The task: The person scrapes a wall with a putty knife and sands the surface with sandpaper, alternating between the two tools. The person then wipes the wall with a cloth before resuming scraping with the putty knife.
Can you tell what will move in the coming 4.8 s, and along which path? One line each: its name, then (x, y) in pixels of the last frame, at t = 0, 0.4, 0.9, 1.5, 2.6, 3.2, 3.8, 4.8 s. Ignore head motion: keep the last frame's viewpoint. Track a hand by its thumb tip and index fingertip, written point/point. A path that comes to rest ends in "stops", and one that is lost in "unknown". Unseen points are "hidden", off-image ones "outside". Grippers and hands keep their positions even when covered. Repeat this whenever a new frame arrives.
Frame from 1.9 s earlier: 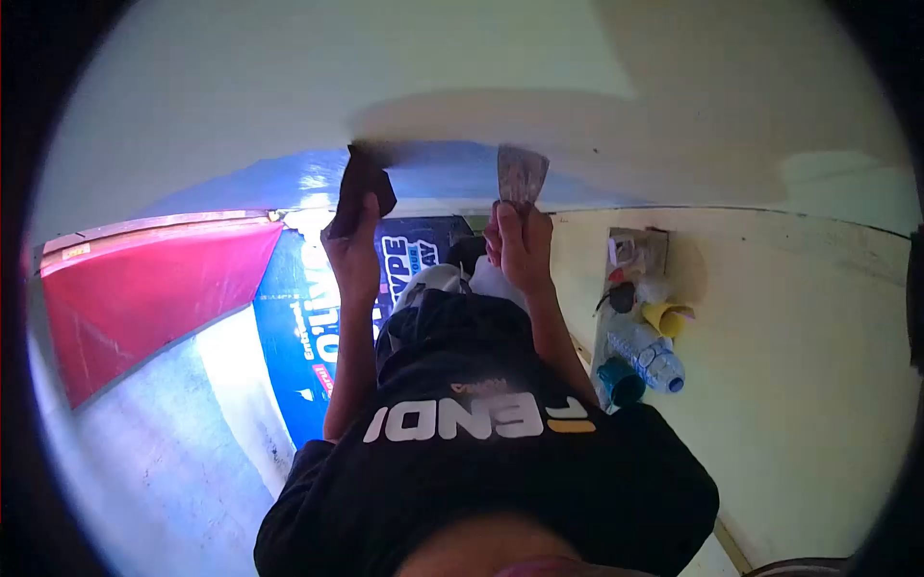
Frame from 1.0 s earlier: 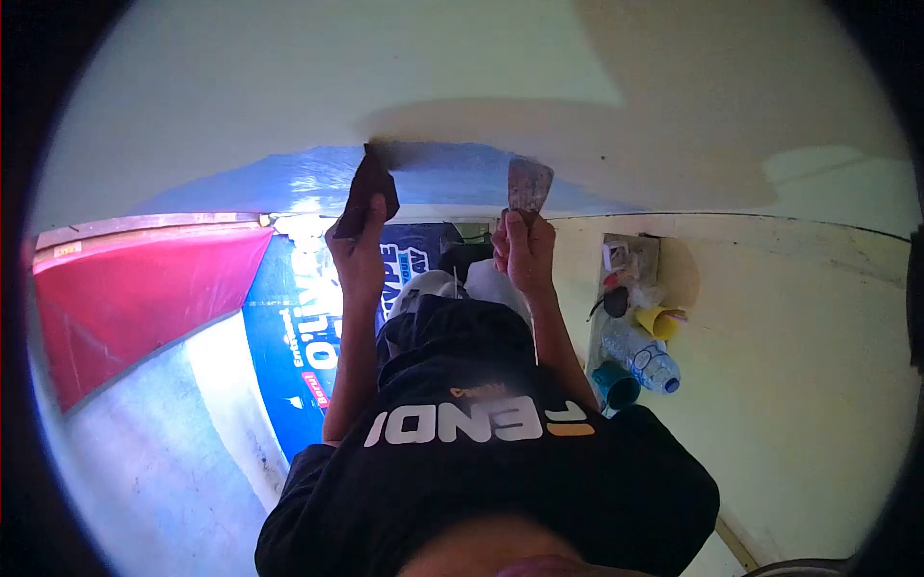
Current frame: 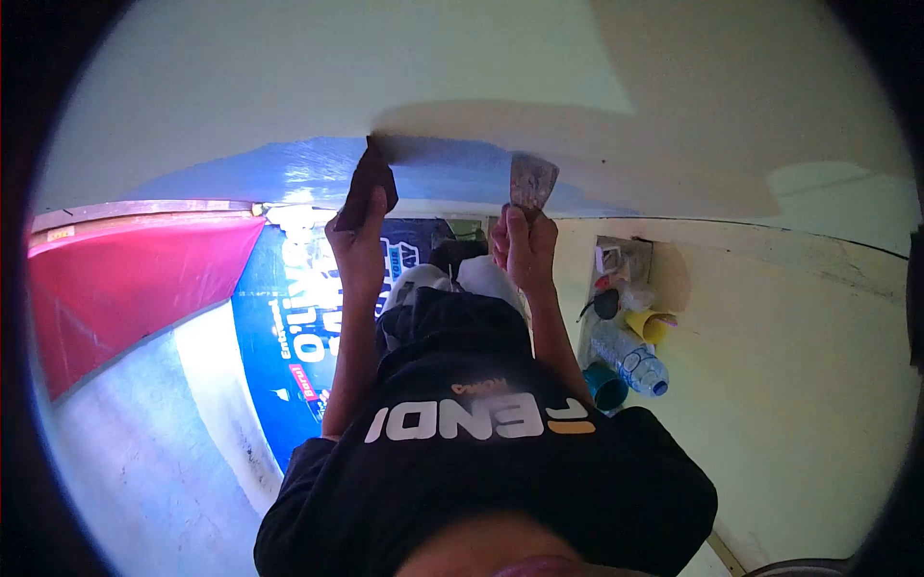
metal putty knife: (530, 192) (525, 195) (522, 195) (521, 185) (517, 190) (520, 186) (515, 185) (510, 183)

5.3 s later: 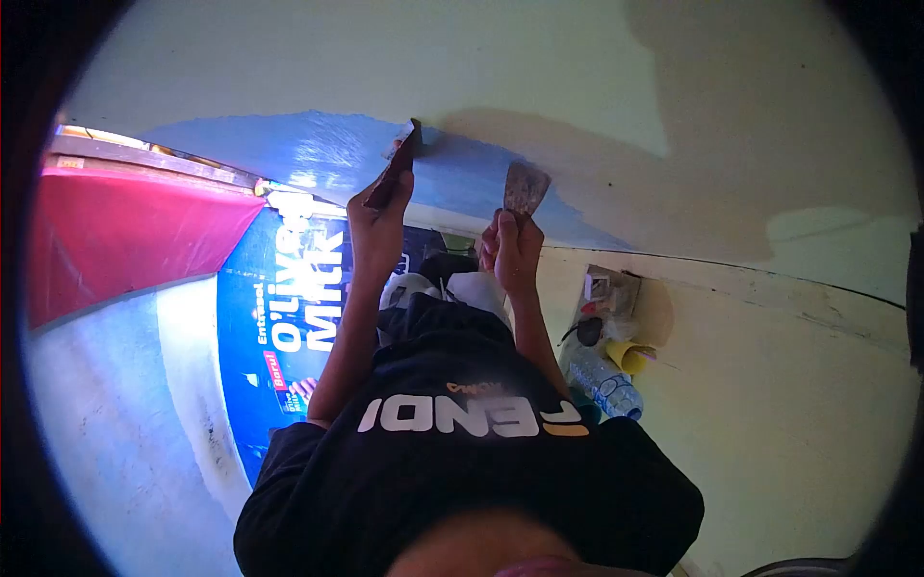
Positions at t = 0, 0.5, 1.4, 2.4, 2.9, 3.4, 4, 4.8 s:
metal putty knife: (523, 198) (540, 198) (541, 205) (544, 199) (538, 199) (540, 201) (539, 199) (562, 225)
dark brown sandpaper sheet: (396, 166) (395, 167) (393, 169) (395, 168) (397, 168) (396, 168) (400, 169) (466, 168)
left hand: (409, 177)/(408, 167) (408, 179)/(403, 160) (406, 176)/(407, 173) (408, 180)/(406, 167) (408, 178)/(405, 163) (412, 179)/(410, 174) (409, 177)/(408, 162) (481, 181)/(480, 143)
right hand: (504, 211)/(493, 230) (523, 216)/(514, 235) (524, 215)/(514, 235) (522, 213)/(514, 232) (517, 215)/(507, 235) (522, 215)/(511, 233) (519, 216)/(509, 234) (554, 243)/(550, 258)

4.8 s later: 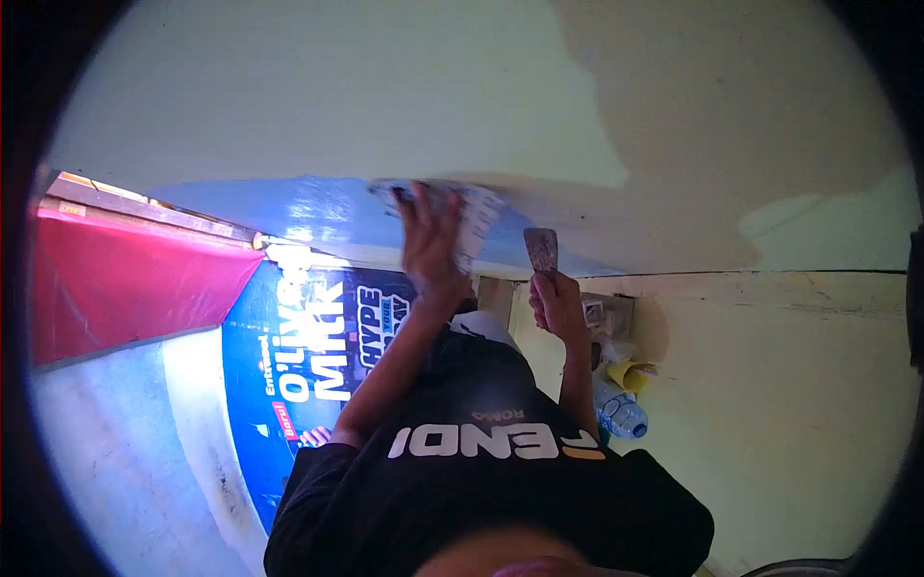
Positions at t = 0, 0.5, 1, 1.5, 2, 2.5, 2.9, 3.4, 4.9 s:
metal putty knife: (543, 258) (587, 262) (564, 259) (535, 243) (531, 242) (524, 244) stops
dark brown sandpaper sheet: (445, 216) (470, 254) (472, 276) (435, 277) (414, 277) (403, 281) (395, 276) (398, 276) (409, 273)
left hand: (461, 227)/(455, 192) (480, 252)/(471, 230) (477, 283)/(471, 278) (439, 283)/(439, 272) (416, 283)/(415, 267) (399, 282)/(400, 269) (393, 281)/(395, 272) (396, 282)/(398, 270) (406, 278)/(409, 267)
right hand: (538, 276)/(535, 290) (581, 279)/(576, 292) (558, 280)/(548, 286) (529, 259)/(521, 269) (525, 260)/(510, 272) (518, 260)/(503, 270) (518, 261)/(502, 270) (518, 259)/(501, 269) (510, 258)/(495, 269)

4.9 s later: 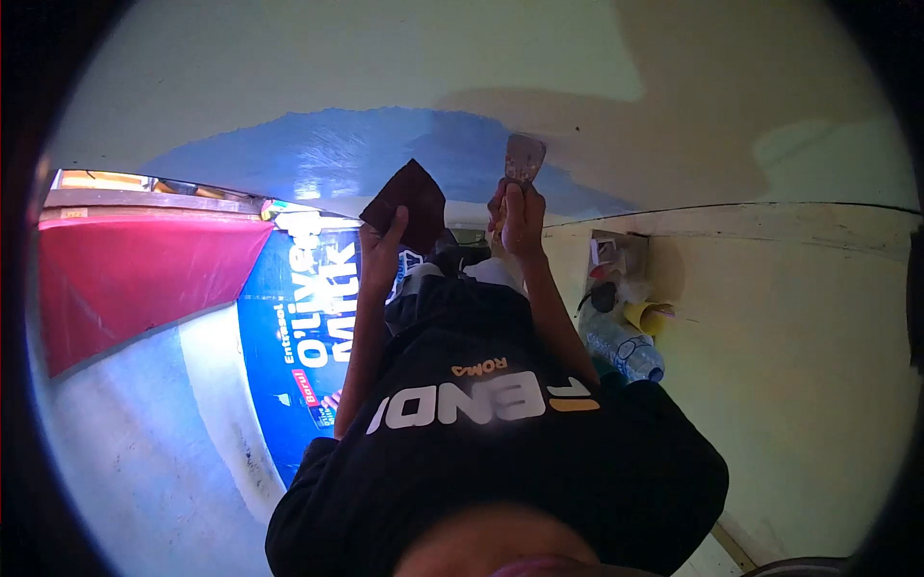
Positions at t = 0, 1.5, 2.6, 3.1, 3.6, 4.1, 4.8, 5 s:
dark brown sandpaper sheet: (407, 205) (410, 192) (407, 195) (414, 194) (421, 193) stops
left hand: (404, 209)/(407, 200) (407, 195)/(410, 187) (404, 195)/(406, 184) (411, 196)/(415, 186) (418, 193)/(421, 184) stops

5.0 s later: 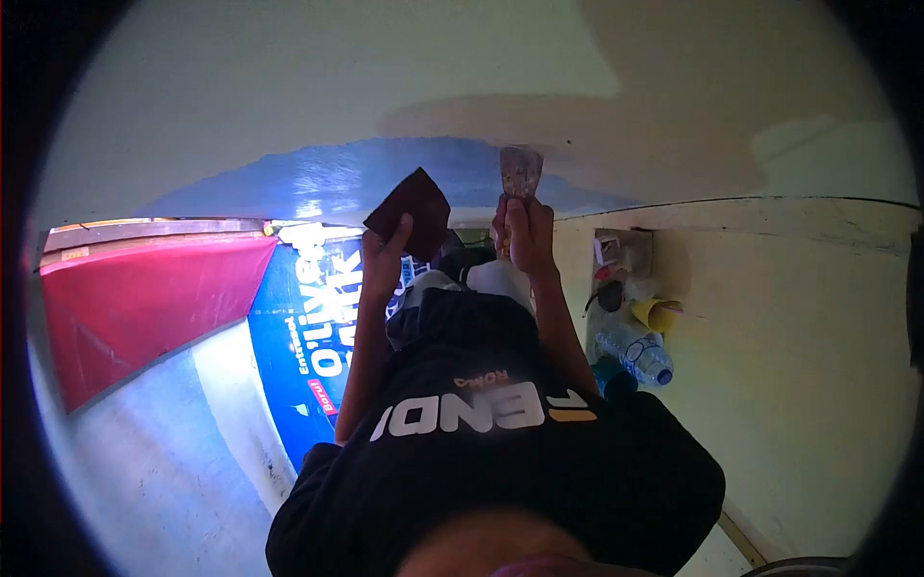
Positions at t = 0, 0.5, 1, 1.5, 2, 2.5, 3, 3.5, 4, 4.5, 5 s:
left hand: (407, 217)/(410, 208) (391, 216)/(393, 209) (389, 215)/(392, 210) (392, 209)/(397, 201) (400, 204)/(403, 194) (399, 203)/(400, 194) (404, 202)/(407, 193) (399, 207)/(403, 199) (396, 211)/(398, 203) stops

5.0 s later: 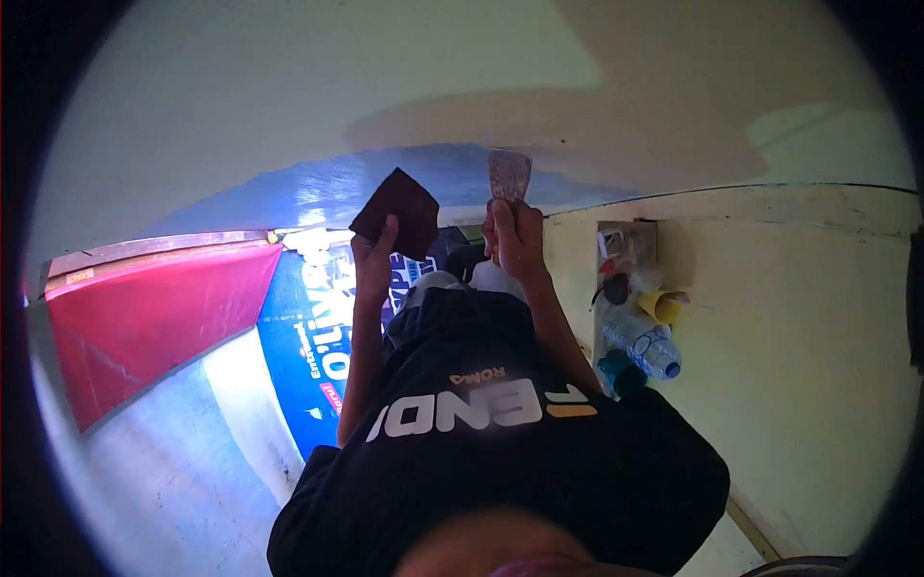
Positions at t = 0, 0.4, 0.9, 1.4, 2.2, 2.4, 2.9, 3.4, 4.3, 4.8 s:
metal putty knife: (508, 185) (504, 186) (505, 183) (506, 182) (502, 180) (500, 179) (500, 176) (495, 175) (482, 177) (476, 168)
dark brown sandpaper sheet: (397, 213) (397, 214) (397, 218) (393, 222) (392, 226) (391, 226) (385, 232) (374, 238) stops
left hand: (394, 218)/(397, 212) (392, 218)/(395, 208) (392, 221)/(394, 211) (387, 225)/(392, 215) (387, 230)/(393, 218) (387, 229)/(392, 220) (382, 238)/(386, 225) (372, 244)/(377, 231) stops
right hand: (498, 204)/(495, 235) (492, 200)/(488, 229) (494, 198)/(491, 228) (494, 198)/(489, 224) (489, 205)/(484, 230) (488, 201)/(484, 228) (488, 201)/(484, 228) (484, 201)/(479, 222) (470, 199)/(465, 221) (467, 199)/(463, 219)

